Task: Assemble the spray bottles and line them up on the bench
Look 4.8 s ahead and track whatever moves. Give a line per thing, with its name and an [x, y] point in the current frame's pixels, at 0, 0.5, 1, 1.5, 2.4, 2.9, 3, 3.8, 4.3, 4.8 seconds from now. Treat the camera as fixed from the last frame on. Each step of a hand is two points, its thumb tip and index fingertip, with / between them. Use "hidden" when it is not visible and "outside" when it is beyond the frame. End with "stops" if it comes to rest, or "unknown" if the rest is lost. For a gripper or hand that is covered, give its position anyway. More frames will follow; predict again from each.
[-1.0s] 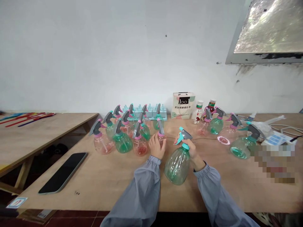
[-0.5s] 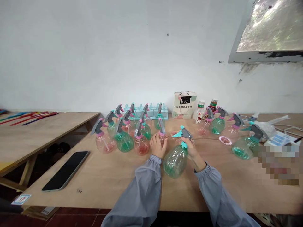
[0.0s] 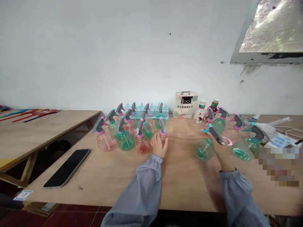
green spray bottle: [207, 146] [217, 136] stops
pink spray bottle: [162, 139] [162, 140] [170, 143] [185, 154] [184, 156] [179, 155] [179, 156] [176, 158] [176, 159] [186, 159]
green spray bottle: [160, 119] [160, 119] [160, 119] [160, 119] [162, 136] stops
left hand: [166, 138]/[160, 132] [166, 139]/[160, 131] [177, 145]/[168, 138] [169, 130]/[167, 124] [168, 141]/[167, 134] [166, 143]/[166, 136] stops
right hand: [207, 133]/[207, 133] [217, 125]/[218, 125] [201, 146]/[212, 139] [180, 143]/[180, 135] [187, 135]/[181, 134] [183, 135]/[178, 134] [182, 136]/[178, 135] [180, 140]/[178, 138] [179, 142]/[178, 140] [190, 139]/[188, 136]

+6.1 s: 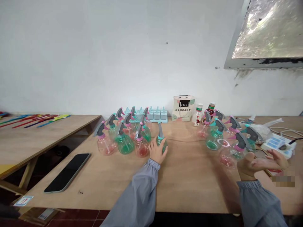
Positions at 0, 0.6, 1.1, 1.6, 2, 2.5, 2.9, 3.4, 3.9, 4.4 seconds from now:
green spray bottle: [160, 141] [173, 150] [177, 153] [176, 157] [174, 161] [174, 161] [174, 160] [183, 148] [190, 141] [189, 129]
darker pink spray bottle: [141, 144] [141, 144] [141, 144] [145, 144] [152, 145] stops
left hand: [164, 147]/[164, 138] [179, 160]/[179, 145] [163, 156]/[162, 148] [149, 140]/[144, 138] [155, 142]/[152, 140] stops
right hand: [243, 145]/[265, 145] [189, 147]/[192, 140] [173, 142]/[173, 132] [176, 140]/[171, 138] [177, 137]/[172, 139] [178, 137]/[173, 139] [177, 137]/[173, 139] [185, 133]/[183, 135] [185, 138]/[195, 131] [183, 133]/[196, 130]

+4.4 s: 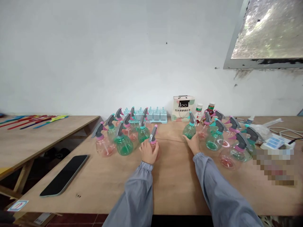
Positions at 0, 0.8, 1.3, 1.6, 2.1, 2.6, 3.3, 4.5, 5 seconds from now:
darker pink spray bottle: [152, 145] [164, 146] [174, 155] [176, 158] [181, 167] [180, 169] [178, 169] [177, 159] [200, 144]
green spray bottle: [143, 131] [143, 131] [143, 131] [143, 133] [146, 133] [148, 134] [151, 136] stops
left hand: [155, 143]/[152, 140] [165, 150]/[161, 140] [166, 149]/[161, 141] [148, 136]/[137, 131] [150, 139]/[139, 134] unknown
right hand: [184, 133]/[196, 130] [187, 145]/[188, 143] [169, 148]/[170, 136] [175, 145]/[173, 140] [181, 139]/[169, 142] [181, 141]/[169, 146] [181, 142]/[172, 146] [185, 139]/[178, 141] [200, 134]/[201, 130]

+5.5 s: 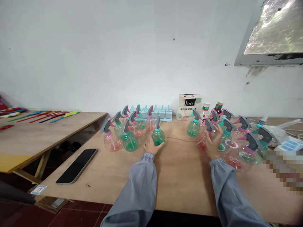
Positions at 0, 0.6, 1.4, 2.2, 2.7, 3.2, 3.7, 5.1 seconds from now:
green spray bottle: [158, 135] [175, 146] hidden [175, 161] [174, 157] [173, 159] [196, 158] [220, 158]
pink spray bottle: [151, 122] [151, 122] [154, 129] [157, 135] [156, 135] [156, 135] [155, 136] [160, 141]
left hand: [162, 143]/[151, 134] [177, 154]/[170, 142] [160, 132]/[159, 126] [162, 140]/[163, 133] [163, 140]/[162, 133] [162, 140]/[162, 132] [162, 140]/[163, 133] [167, 145]/[169, 138]

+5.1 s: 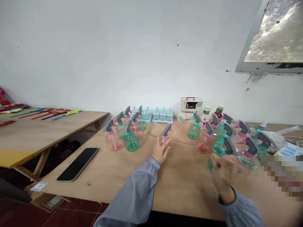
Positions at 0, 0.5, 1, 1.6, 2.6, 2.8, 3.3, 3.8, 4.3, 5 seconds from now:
pink spray bottle: [164, 141] [170, 146] [177, 146] [178, 153] [172, 155] [172, 155] [182, 140] [183, 132] [183, 128] [183, 126]
green spray bottle: [131, 139] [131, 139] [131, 139] [150, 138] [150, 138] [150, 138] [150, 138] [151, 138] [151, 139] [171, 151]
left hand: [168, 147]/[170, 139] [173, 155]/[175, 149] [136, 135]/[127, 131] [155, 140]/[147, 134] [155, 141]/[146, 134] [155, 141]/[147, 134] [155, 141]/[147, 134] [155, 141]/[147, 134] [156, 141]/[147, 134] [153, 139]/[149, 131]
right hand: [214, 153]/[210, 160] [166, 139]/[173, 128] [172, 138]/[173, 130] [177, 135]/[175, 136] [173, 139]/[171, 138] [174, 138]/[172, 137] [177, 131]/[179, 132] [174, 137]/[186, 130] [175, 132]/[188, 126] [167, 142]/[171, 130]

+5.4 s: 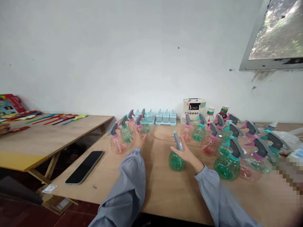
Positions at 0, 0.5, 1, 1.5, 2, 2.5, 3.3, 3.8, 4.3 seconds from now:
green spray bottle: [177, 157] [180, 158] [181, 161] [181, 164] [180, 165] [178, 163] [182, 154] [191, 143] [192, 142]
pink spray bottle: [139, 130] [146, 136] [153, 143] [155, 144] [155, 144] [155, 144] [155, 144] [156, 145] [164, 149]
right hand: [172, 147]/[172, 136] [180, 141]/[177, 138] [185, 138]/[177, 139] [185, 139]/[176, 142] [184, 139]/[180, 143] [182, 140]/[177, 142] [185, 138]/[183, 138] [188, 131]/[191, 128] [177, 149]/[182, 138]

